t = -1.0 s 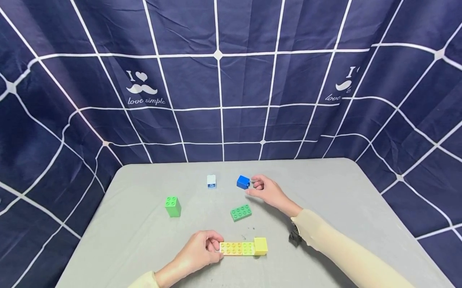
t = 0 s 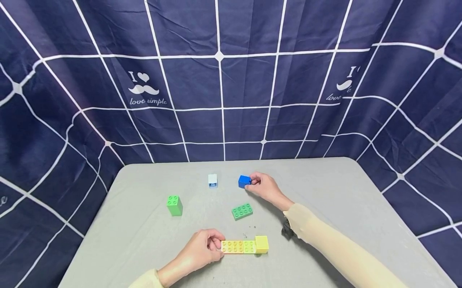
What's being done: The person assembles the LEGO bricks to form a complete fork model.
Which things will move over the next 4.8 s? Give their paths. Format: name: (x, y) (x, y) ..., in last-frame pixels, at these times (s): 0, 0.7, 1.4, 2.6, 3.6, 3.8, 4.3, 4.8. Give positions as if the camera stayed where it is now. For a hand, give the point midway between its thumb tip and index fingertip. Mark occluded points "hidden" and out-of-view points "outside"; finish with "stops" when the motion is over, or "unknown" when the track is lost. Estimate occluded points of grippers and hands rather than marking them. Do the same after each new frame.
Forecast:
dark blue square brick: (245, 182) (246, 182) (249, 182) (253, 190) (249, 206) (249, 211) (247, 222) (246, 238)
right hand: (255, 185) (257, 184) (258, 183) (261, 190) (257, 207) (256, 211) (255, 222) (251, 238)

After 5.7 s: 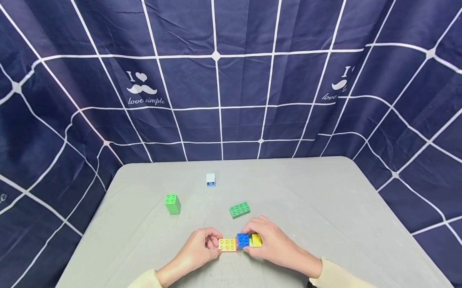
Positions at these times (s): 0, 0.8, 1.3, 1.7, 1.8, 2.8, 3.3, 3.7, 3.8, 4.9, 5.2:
left hand: (227, 250) (228, 250) (229, 247) (227, 234) (226, 228) (212, 186) (212, 178) (215, 177) (215, 177) (220, 186) (221, 189)

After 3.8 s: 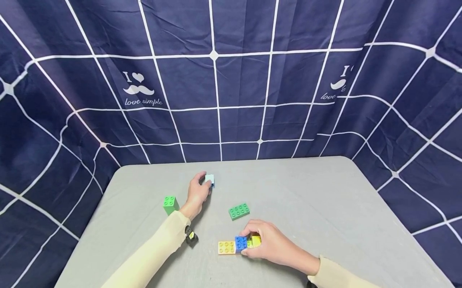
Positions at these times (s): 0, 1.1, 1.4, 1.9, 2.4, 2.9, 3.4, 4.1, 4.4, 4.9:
light blue square brick: (210, 180) (214, 186) (214, 189) (216, 197) (218, 211) (220, 221) (220, 232) (222, 241) stops
left hand: (214, 178) (219, 187) (220, 190) (221, 199) (222, 213) (224, 224) (224, 235) (229, 246) (230, 248) (230, 250)

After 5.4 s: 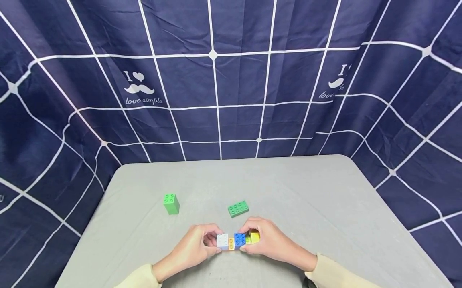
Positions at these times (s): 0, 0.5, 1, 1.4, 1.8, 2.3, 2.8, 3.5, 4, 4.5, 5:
right hand: (247, 246) (246, 246) (247, 248) (254, 229) (257, 214) (251, 211) (252, 214) (253, 214) (259, 218) (260, 242) (261, 249)

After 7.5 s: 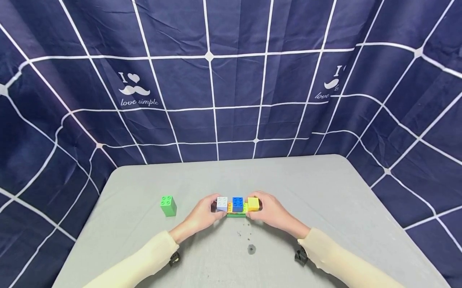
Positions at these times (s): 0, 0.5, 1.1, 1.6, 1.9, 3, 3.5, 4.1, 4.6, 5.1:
left hand: (232, 210) (234, 213) (235, 215) (235, 215) (235, 214) (222, 214) (210, 218) (189, 223) (165, 216) (169, 207)

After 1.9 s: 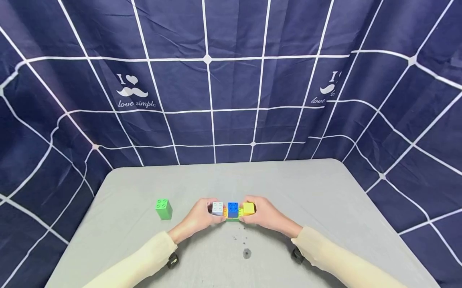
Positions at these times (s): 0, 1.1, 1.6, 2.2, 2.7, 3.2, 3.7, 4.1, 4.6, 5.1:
tall bright green brick: (164, 209) (164, 209) (164, 209) (164, 209) (164, 209) (164, 209) (166, 209) (171, 212) (186, 221) (198, 228)
left hand: (231, 218) (218, 217) (206, 221) (185, 226) (161, 218) (165, 209) (173, 213) (179, 216) (194, 225) (206, 232)

